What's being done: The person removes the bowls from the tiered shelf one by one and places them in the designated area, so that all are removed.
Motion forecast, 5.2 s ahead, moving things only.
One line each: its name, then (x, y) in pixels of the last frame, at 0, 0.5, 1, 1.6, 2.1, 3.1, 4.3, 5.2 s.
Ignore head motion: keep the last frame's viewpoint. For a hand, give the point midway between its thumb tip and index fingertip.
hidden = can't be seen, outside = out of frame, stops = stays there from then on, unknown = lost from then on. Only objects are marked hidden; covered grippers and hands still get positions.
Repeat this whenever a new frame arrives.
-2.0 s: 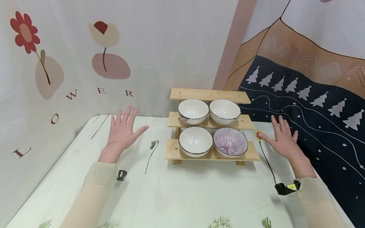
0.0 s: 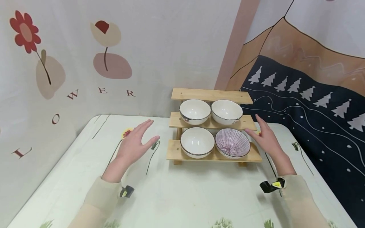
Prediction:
left hand: (150, 129) (162, 136) (168, 140) (175, 140) (177, 141) (180, 140) (182, 139) (175, 141)

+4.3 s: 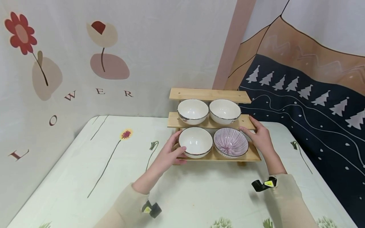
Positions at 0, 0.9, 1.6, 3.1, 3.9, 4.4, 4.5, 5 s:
white bowl with dark rim: (196, 142) (191, 144) (182, 144) (162, 143) (150, 140) (145, 138) (144, 138) (145, 134)
left hand: (180, 139) (173, 141) (164, 141) (143, 141) (130, 139) (126, 138) (126, 138) (126, 134)

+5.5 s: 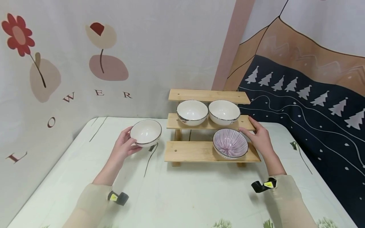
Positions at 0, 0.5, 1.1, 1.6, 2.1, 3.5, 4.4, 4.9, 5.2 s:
left hand: (128, 133) (130, 131) (132, 130) (134, 130) (134, 130) (134, 131) (132, 133) (131, 133) (129, 134)

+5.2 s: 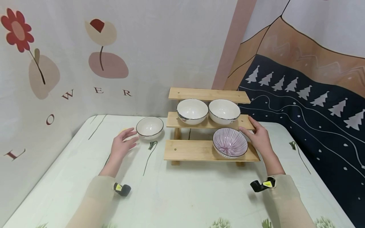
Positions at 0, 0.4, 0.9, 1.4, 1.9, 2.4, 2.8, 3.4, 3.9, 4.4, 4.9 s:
left hand: (129, 132) (129, 133) (129, 134) (131, 135) (134, 133) (139, 133) (144, 133) (151, 134) (160, 136) (170, 139) (181, 140)

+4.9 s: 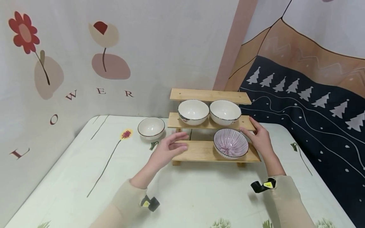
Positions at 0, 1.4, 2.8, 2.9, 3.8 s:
left hand: (182, 141) (208, 143) (215, 141) stops

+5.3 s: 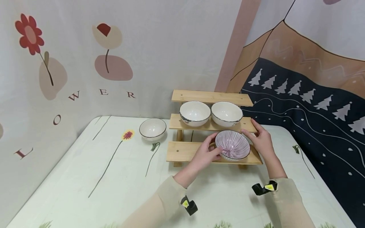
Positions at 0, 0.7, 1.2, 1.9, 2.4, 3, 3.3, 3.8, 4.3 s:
purple striped bowl: (233, 146) (231, 148) (225, 148) (214, 149) (205, 150) (190, 151) (184, 151) (174, 147) (163, 141)
left hand: (216, 141) (213, 143) (207, 142) (196, 143) (186, 145) (171, 146) (165, 146) (155, 143) (144, 138)

